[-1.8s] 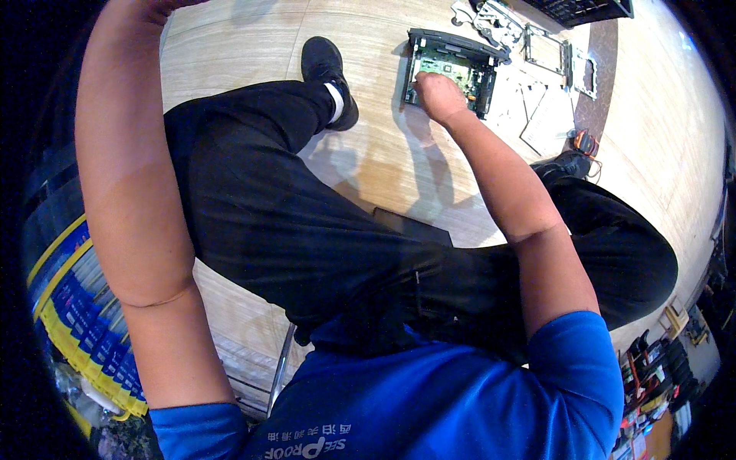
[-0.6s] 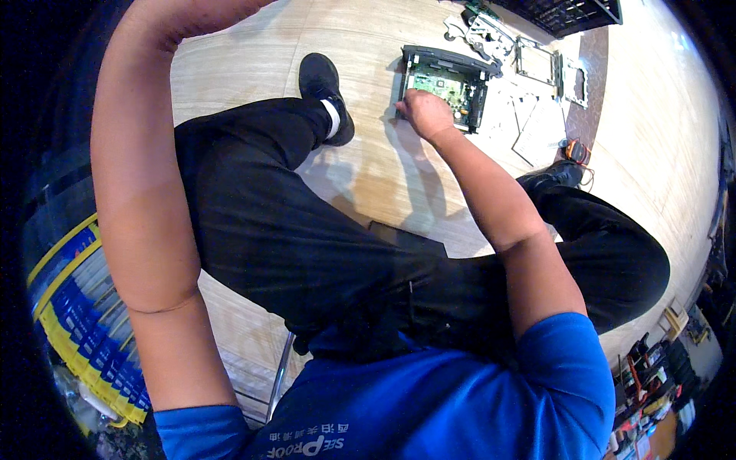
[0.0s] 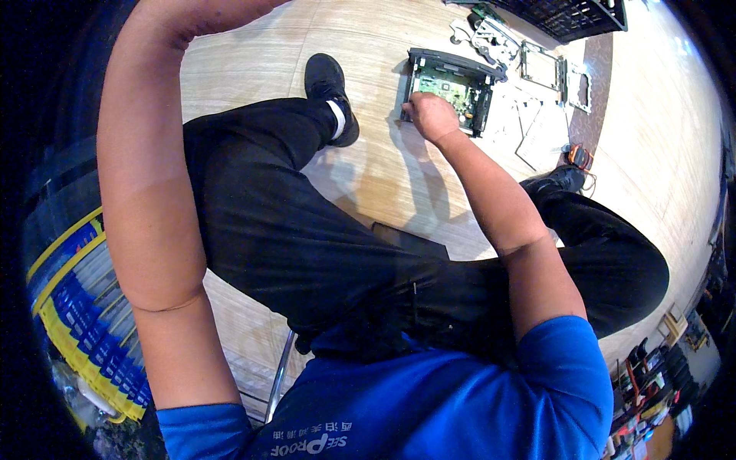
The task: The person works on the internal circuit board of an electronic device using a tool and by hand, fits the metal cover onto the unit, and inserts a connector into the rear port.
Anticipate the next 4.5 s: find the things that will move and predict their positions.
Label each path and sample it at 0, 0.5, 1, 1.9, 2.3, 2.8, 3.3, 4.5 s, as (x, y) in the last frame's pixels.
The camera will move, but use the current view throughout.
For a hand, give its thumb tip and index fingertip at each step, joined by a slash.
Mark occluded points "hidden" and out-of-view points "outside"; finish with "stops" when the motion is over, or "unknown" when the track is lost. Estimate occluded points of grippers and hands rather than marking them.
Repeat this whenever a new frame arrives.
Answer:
green-handled hand tool: hidden hidden hidden (512, 72) (521, 91) hidden hidden hidden
right hand: (408, 107)/(416, 106) (420, 107)/(420, 104) (414, 103)/(421, 103) (540, 41)/(520, 42) (516, 71)/(506, 72) (452, 85)/(456, 83) (432, 106)/(430, 100) (430, 107)/(426, 103)

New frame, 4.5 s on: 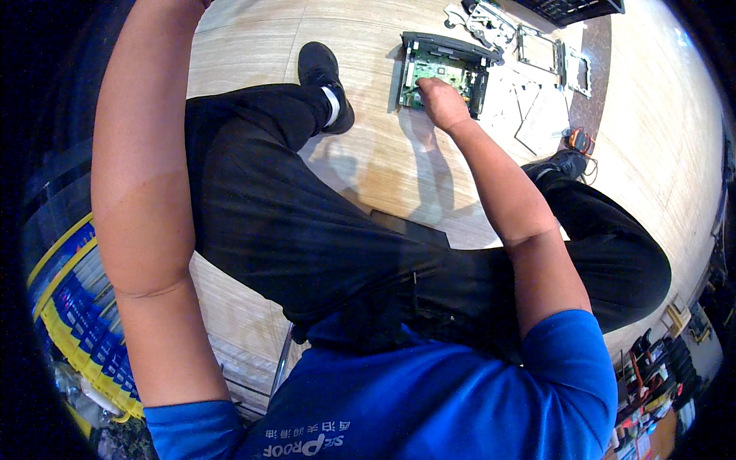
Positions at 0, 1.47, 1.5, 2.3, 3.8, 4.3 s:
car stereo unit with green circuit board: (444, 75) (444, 75) (444, 75) (441, 73) (457, 64) (457, 64)
green-handled hand tool: hidden (444, 52) (443, 52) (583, 64) stops
right hand: (425, 92)/(421, 88) (448, 50)/(445, 52) (457, 42)/(451, 45) (476, 106)/(492, 84) (541, 125)/(542, 126) (523, 130)/(541, 141)

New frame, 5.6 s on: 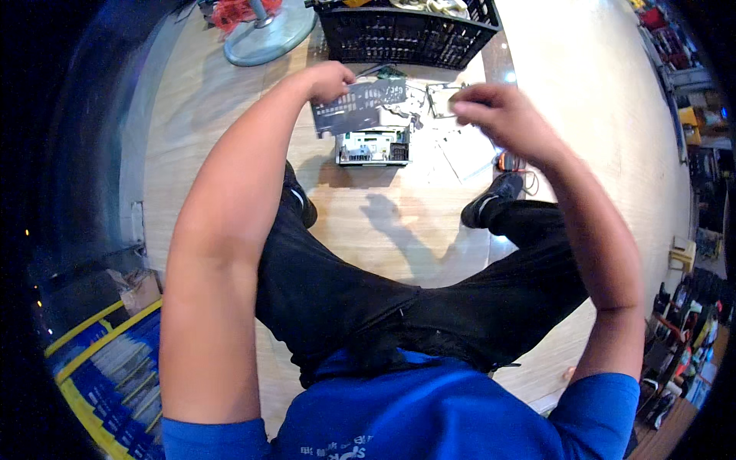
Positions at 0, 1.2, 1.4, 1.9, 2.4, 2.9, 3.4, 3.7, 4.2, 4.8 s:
perforated metal rear cover plate: (359, 106) (375, 143) (377, 142) (376, 143) (375, 141) (373, 142) (373, 142) (372, 144) (370, 139) (383, 144)
left hand: (349, 91)/(356, 87) (352, 127)/(359, 127) (358, 126)/(363, 126) (361, 129)/(366, 128) (365, 121)/(360, 113) (341, 132)/(325, 119) (344, 146)/(342, 122) (342, 148)/(344, 124) (335, 143)/(330, 113) (352, 150)/(345, 139)
right hand: (450, 108)/(450, 108) (525, 91)/(522, 88) (525, 95)/(523, 91) (512, 100)/(513, 84) (515, 104)/(516, 88) (512, 103)/(513, 84) (504, 113)/(507, 99) (496, 112)/(499, 98) (435, 149)/(439, 150) (413, 129)/(416, 122)

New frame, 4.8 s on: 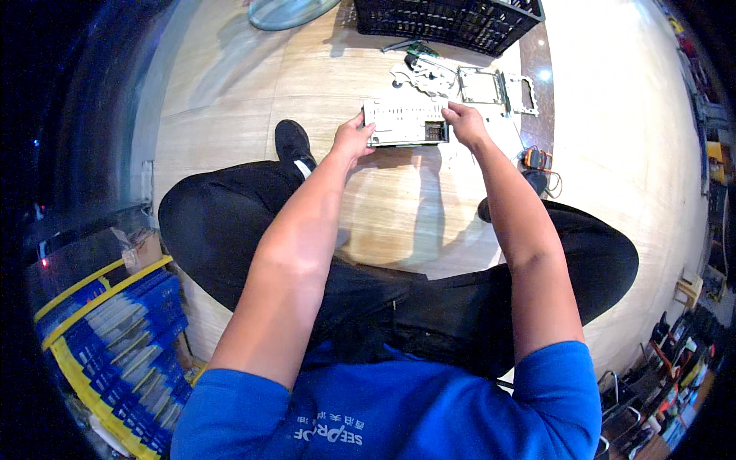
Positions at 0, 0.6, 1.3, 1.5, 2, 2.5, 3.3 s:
left hand: (372, 124)/(367, 112) (377, 126)/(368, 99) (305, 46)/(299, 22) (322, 19)/outside (370, 87)/(378, 41) (363, 80)/(368, 57) (335, 77)/(345, 76)
right hand: (440, 109)/(444, 103) (442, 110)/(447, 99) (463, 160)/(464, 159) (458, 156)/(460, 157) (459, 157)/(462, 157) (480, 120)/(481, 123) (430, 136)/(436, 135)

